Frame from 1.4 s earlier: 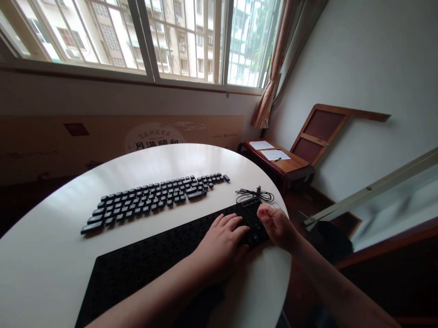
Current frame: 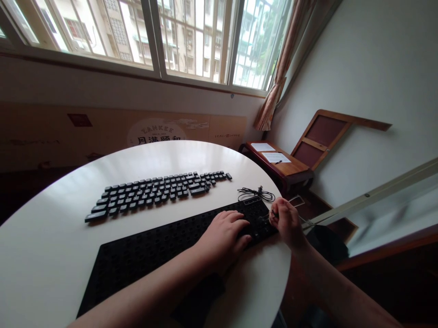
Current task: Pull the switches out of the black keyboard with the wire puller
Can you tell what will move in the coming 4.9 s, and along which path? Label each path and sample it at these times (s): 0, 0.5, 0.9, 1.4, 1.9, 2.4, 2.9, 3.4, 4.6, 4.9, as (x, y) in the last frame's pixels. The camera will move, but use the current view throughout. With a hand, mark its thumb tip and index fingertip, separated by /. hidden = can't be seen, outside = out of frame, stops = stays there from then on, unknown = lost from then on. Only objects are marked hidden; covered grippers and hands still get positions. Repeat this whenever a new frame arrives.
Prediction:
wire keycap puller: (279, 212) (268, 230) (260, 210) (248, 201) (232, 189) (229, 189) (223, 190) (225, 190) (226, 181) (261, 180)
small black keycap: hidden (243, 217) (233, 206) (229, 202) (216, 190) (213, 191) (207, 192) stops
left hand: (250, 238)/(252, 227) (244, 220)/(242, 231) (234, 209)/(235, 220) (231, 204)/(235, 211) (237, 219)/(231, 232) (236, 218)/(232, 232) (237, 219)/(233, 232) (236, 220)/(233, 233) stops
right hand: (280, 201)/(278, 215) (265, 229)/(256, 234) (252, 206)/(247, 212) (235, 204)/(228, 202) (218, 192)/(213, 190) (216, 193)/(213, 191) (209, 193)/(206, 191) (210, 194)/(209, 191) (215, 183)/(214, 183) (260, 165)/(251, 177)

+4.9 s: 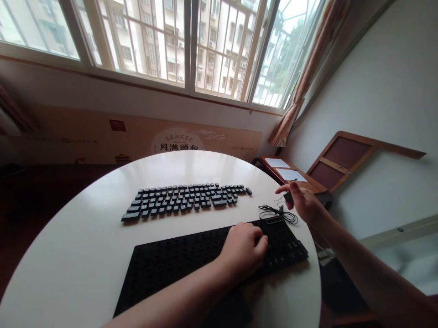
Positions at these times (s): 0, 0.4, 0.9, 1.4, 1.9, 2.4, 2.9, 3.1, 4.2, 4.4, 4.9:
wire keycap puller: (289, 198) (316, 224) (304, 224) (308, 232) (309, 244) (301, 223) (285, 223) (277, 204) (279, 190) (306, 215) (312, 225)
small black keycap: hidden hidden hidden hidden (276, 235) (265, 223) (262, 221) (258, 205) (240, 199) stops
left hand: (266, 238)/(262, 250) (266, 248)/(267, 244) (268, 257)/(268, 242) unknown
right hand: (289, 183)/(276, 194) (308, 220)/(304, 229) (292, 222)/(296, 233) (294, 231)/(294, 240) (298, 239)/(293, 246) (298, 229)/(288, 235) (270, 230)/(263, 225) (259, 209)/(256, 205) (275, 178)/(264, 185) (306, 199)/(293, 213) (300, 215)/(303, 229)

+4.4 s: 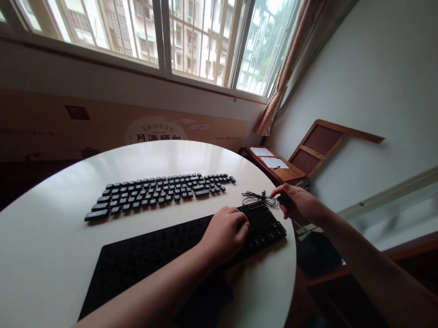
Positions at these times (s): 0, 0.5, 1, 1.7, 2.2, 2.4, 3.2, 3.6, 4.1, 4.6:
wire keycap puller: (284, 199) (289, 207) (287, 214) (288, 226) (278, 209) (267, 213) (243, 187) (274, 180) (304, 224) (299, 219)
small black keycap: hidden hidden hidden (255, 225) (247, 211) (244, 208) (228, 188) stops
left hand: (248, 225)/(249, 229) (246, 236)/(251, 231) (246, 236)/(251, 231) (258, 226)/(257, 228) (250, 216)/(249, 223) (248, 211)/(247, 221) (247, 218)/(250, 229) (250, 225)/(251, 231) (249, 242)/(254, 231) (250, 240)/(255, 229)
right hand: (284, 184)/(272, 198) (278, 200)/(282, 213) (274, 210)/(276, 220) (278, 223)/(276, 236) (273, 215)/(264, 218) (254, 219)/(243, 213) (230, 191)/(227, 188) (273, 171)/(262, 178) (300, 221)/(297, 221) (295, 214)/(293, 221)

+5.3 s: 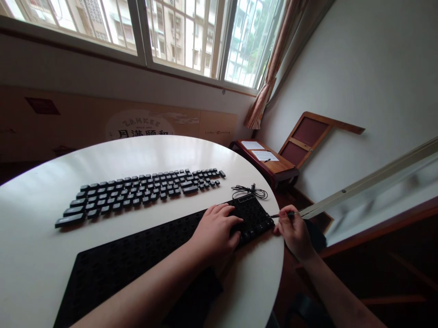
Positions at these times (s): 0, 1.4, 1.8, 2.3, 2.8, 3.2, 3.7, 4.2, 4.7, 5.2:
wire keycap puller: hidden hidden (283, 211) (279, 215) (290, 211) (283, 210) (278, 215) (282, 213) (288, 225) (294, 234)
long black keycap: (268, 220) (268, 220) (268, 220) (268, 220) (268, 220) (268, 220) (268, 220) (269, 218) (259, 220) (244, 217)
left hand: (238, 234)/(243, 223) (238, 234)/(243, 223) (239, 233)/(244, 223) (239, 233)/(243, 223) (238, 233)/(243, 223) (239, 233)/(243, 223) (239, 233)/(243, 224) (239, 233)/(243, 223) (249, 230)/(248, 214) (241, 216)/(242, 218)

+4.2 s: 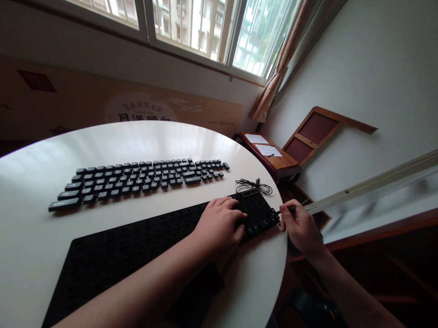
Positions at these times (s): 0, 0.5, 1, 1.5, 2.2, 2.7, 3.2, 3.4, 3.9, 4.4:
wire keycap puller: (289, 210) (299, 224) (306, 235) (267, 207) hidden hidden (302, 165) (303, 169) (73, 309) (62, 323)
long black keycap: (274, 215) (266, 217) (250, 213) (243, 204) (227, 175) (224, 174) (226, 181) stops
left hand: (242, 228)/(247, 218) (256, 227)/(253, 209) (248, 211)/(247, 213) (242, 201)/(241, 203) (237, 216)/(238, 206) (237, 216)/(238, 207) (237, 217)/(241, 213) (228, 224)/(226, 227) outside outside
right hand: (280, 207)/(283, 214) (282, 223)/(283, 227) (293, 222)/(291, 242) (247, 211)/(246, 209) (228, 177)/(229, 176) (228, 179)/(226, 175) (314, 144)/(282, 157) (299, 167)/(278, 166) outside outside

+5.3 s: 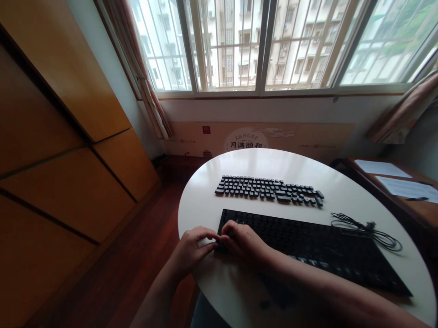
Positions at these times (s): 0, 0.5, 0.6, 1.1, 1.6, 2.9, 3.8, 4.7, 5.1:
wire keycap puller: (231, 233) (248, 214) (252, 214) (265, 238) (272, 239) (241, 235) (241, 245) (267, 231) (282, 230)
black modifier keycap: (219, 241) (213, 211) (215, 198) (217, 196) (218, 195) (215, 198) (215, 198) (215, 198) hidden
black modifier keycap: (228, 245) (228, 245) (228, 245) (228, 245) (228, 245) (228, 245) (226, 247) (227, 218) (227, 201)
left hand: (216, 245)/(220, 241) (214, 212)/(213, 211) (214, 202)/(213, 201) (215, 199)/(216, 197) (218, 197)/(219, 192) (226, 251)/(228, 242) (226, 253)/(228, 244) (227, 223)/(232, 216) (226, 202)/(229, 200)
right hand: (220, 239)/(223, 240) (235, 217)/(237, 220) (241, 217)/(244, 220) (253, 245)/(257, 245) (261, 247)/(262, 248) (231, 242)/(233, 243) (228, 251)/(232, 252) (253, 234)/(256, 235) (270, 232)/(273, 235)

